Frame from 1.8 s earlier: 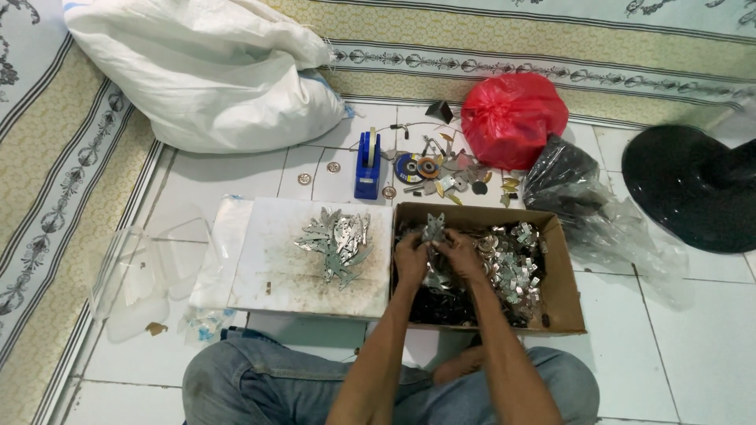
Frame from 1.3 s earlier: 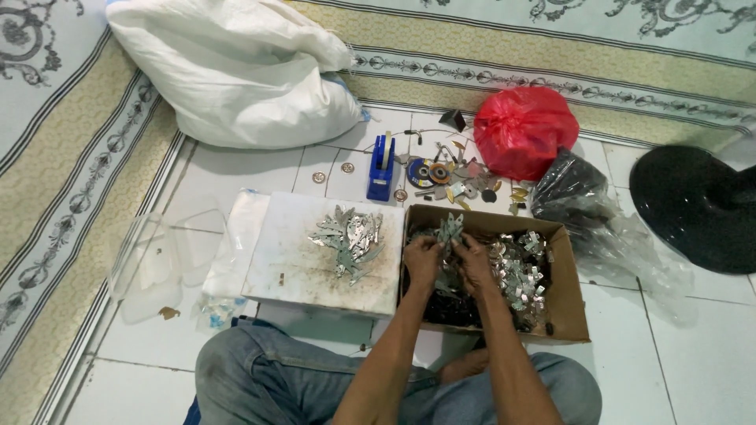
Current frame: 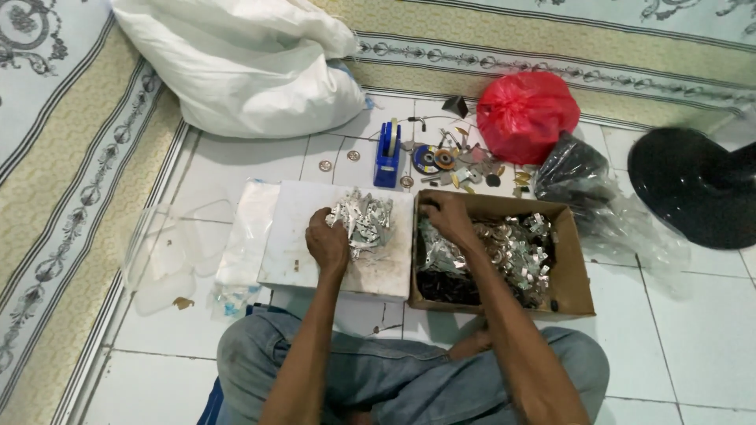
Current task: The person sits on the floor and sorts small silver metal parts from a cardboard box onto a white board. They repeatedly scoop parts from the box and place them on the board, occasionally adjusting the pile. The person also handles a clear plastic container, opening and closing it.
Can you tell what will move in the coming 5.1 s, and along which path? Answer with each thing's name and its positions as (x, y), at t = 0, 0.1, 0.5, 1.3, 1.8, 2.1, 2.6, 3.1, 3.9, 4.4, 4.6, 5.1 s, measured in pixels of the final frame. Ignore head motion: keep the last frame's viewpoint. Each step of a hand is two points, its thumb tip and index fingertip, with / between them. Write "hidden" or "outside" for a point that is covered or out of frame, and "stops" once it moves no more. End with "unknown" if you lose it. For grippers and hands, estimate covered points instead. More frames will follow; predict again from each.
handful of silver metal parts: hidden hidden (440, 233) (437, 234) (443, 232) (446, 232) (448, 227) (449, 231) (446, 234) (444, 231) (448, 232) (460, 222)
left hand: (338, 224)/(330, 211) (352, 218)/(346, 204) (443, 254)/(437, 259) (440, 270)/(436, 266) (448, 257)/(435, 248) (443, 254)/(433, 246) (453, 236)/(443, 237) (457, 234)/(433, 235) (452, 237)/(434, 232) (453, 232)/(439, 229) (456, 232)/(443, 228) (463, 225)/(449, 220)
right hand: (425, 204)/(417, 196) (450, 223)/(446, 215) (450, 255)/(458, 257) (442, 260)/(445, 254) (441, 239)/(455, 246) (456, 240)/(461, 229) (453, 240)/(459, 228) (456, 239)/(464, 229) (465, 231)/(468, 220) (462, 231)/(466, 221) (460, 232)/(467, 220) (471, 226)/(483, 215)

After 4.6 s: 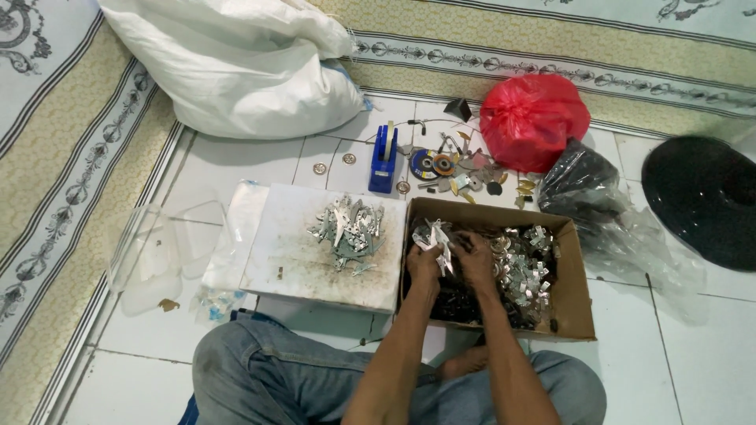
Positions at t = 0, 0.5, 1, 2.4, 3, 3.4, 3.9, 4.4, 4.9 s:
handful of silver metal parts: (436, 242) (447, 233) (354, 222) hidden hidden hidden hidden hidden hidden
left hand: (445, 242)/(433, 237) (451, 236)/(438, 230) (353, 223)/(341, 224) (366, 221)/(367, 210) (432, 269)/(426, 272) (427, 263)/(426, 261) (425, 264)/(421, 259) (428, 267)/(427, 255) (445, 253)/(444, 246)
right hand: (448, 244)/(456, 231) (457, 238)/(470, 227) (363, 216)/(369, 207) (446, 249)/(453, 238) (445, 261)/(453, 251) (442, 261)/(441, 254) (447, 251)/(449, 250) (437, 261)/(438, 251) (443, 243)/(448, 243)

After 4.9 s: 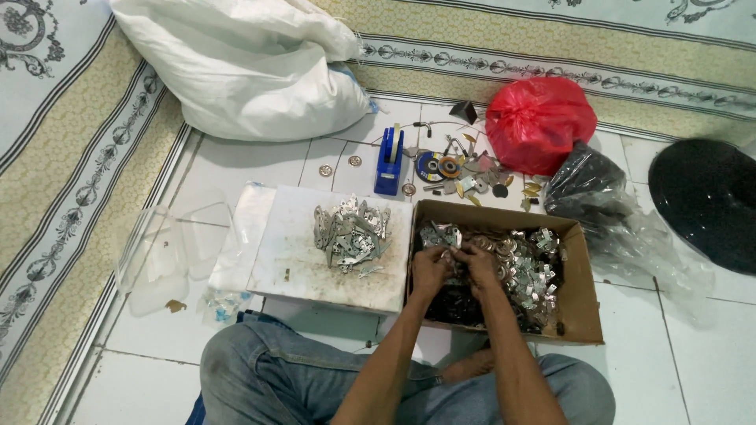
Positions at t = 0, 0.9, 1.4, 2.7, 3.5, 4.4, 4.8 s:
handful of silver metal parts: (443, 240) (352, 234) hidden hidden hidden hidden hidden
handful of silver metal parts: hidden hidden hidden (435, 239) (434, 242) (442, 244) (396, 246)
left hand: (449, 257)/(448, 249) (342, 240)/(336, 235) (333, 229)/(325, 223) (433, 254)/(431, 249) (428, 263)/(422, 256) (443, 256)/(443, 253) (391, 252)/(391, 247)
right hand: (448, 247)/(453, 246) (355, 234)/(363, 231) (369, 237)/(368, 225) (435, 255)/(438, 252) (431, 252)/(431, 256) (445, 252)/(451, 248) (396, 243)/(403, 236)

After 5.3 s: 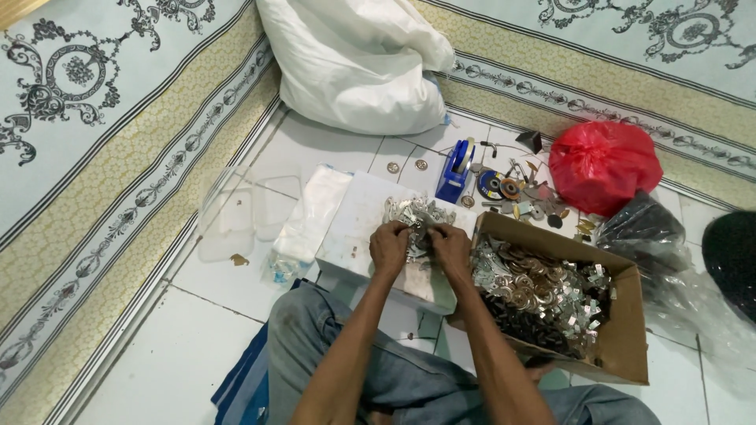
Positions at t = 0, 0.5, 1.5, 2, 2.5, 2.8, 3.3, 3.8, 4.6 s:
left hand: (409, 231)/(409, 227) (393, 223)/(396, 220) (398, 225)/(400, 221) (397, 243)/(382, 218) (411, 265)/(396, 239) (411, 262)/(396, 234) (409, 263)/(392, 237) (415, 269)/(405, 244) (476, 287)/(473, 284)
right hand: (425, 233)/(425, 229) (429, 226)/(427, 223) (424, 231)/(424, 226) (429, 242)/(439, 226) (419, 248)/(431, 225) (409, 252)/(438, 224) (439, 251)/(455, 234) (436, 260)/(448, 243) (494, 272)/(495, 256)

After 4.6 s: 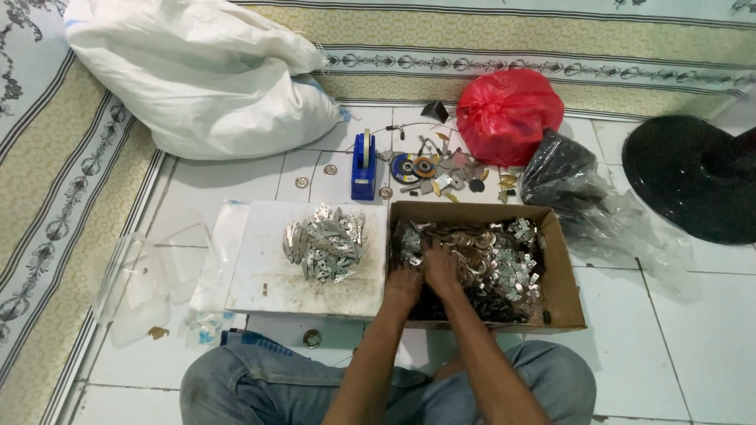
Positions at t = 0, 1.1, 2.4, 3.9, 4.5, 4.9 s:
handful of silver metal parts: (412, 244) (426, 241) (322, 251) hidden hidden hidden
pack of clear plastic bags: (220, 264) (220, 264) (220, 264) (214, 278) (201, 275) (209, 269)
left hand: (416, 280)/(413, 278) (431, 257)/(427, 250) (304, 259)/(305, 242) (204, 343)/(207, 344) (172, 303)/(175, 304) (161, 325)/(161, 315)
right hand: (427, 260)/(424, 243) (424, 252)/(432, 250) (328, 258)/(333, 242) (254, 306)/(251, 299) (237, 316)/(234, 310) (212, 330)/(221, 332)

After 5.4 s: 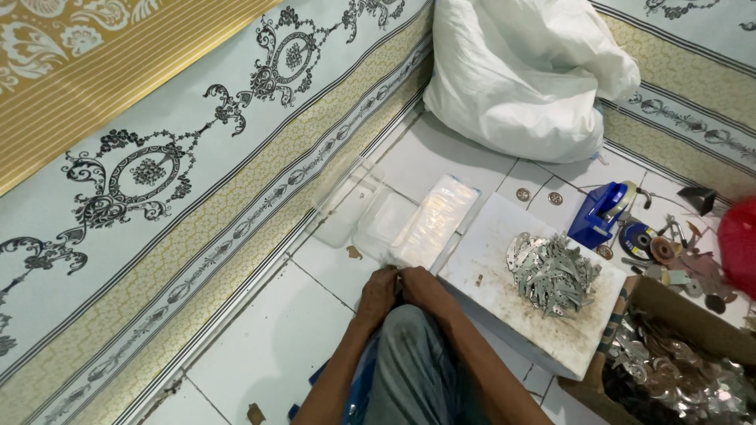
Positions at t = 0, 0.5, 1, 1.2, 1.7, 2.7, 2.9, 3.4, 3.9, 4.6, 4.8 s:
single clear plastic bag: hidden hidden (397, 259) (396, 264) (397, 271) (404, 263) (435, 269) (556, 316) (560, 329) (557, 328) (566, 377)
left hand: (396, 278)/(400, 274) (395, 279)/(395, 282) (396, 281)/(393, 284) (390, 293)/(390, 296) (385, 307)/(381, 306) (365, 256)/(357, 253) (397, 251)/(407, 235) (482, 265)/(487, 256) (516, 294)/(514, 289) (505, 297)/(478, 277) (578, 362)/(557, 350)
right hand: (406, 287)/(407, 288) (410, 266)/(415, 255) (407, 273)/(407, 255) (408, 271)/(406, 259) (410, 271)/(409, 262) (402, 270)/(400, 249) (444, 232)/(439, 228) (664, 334)/(610, 301) (617, 354)/(610, 347) (625, 358)/(624, 359) (580, 361)/(588, 359)

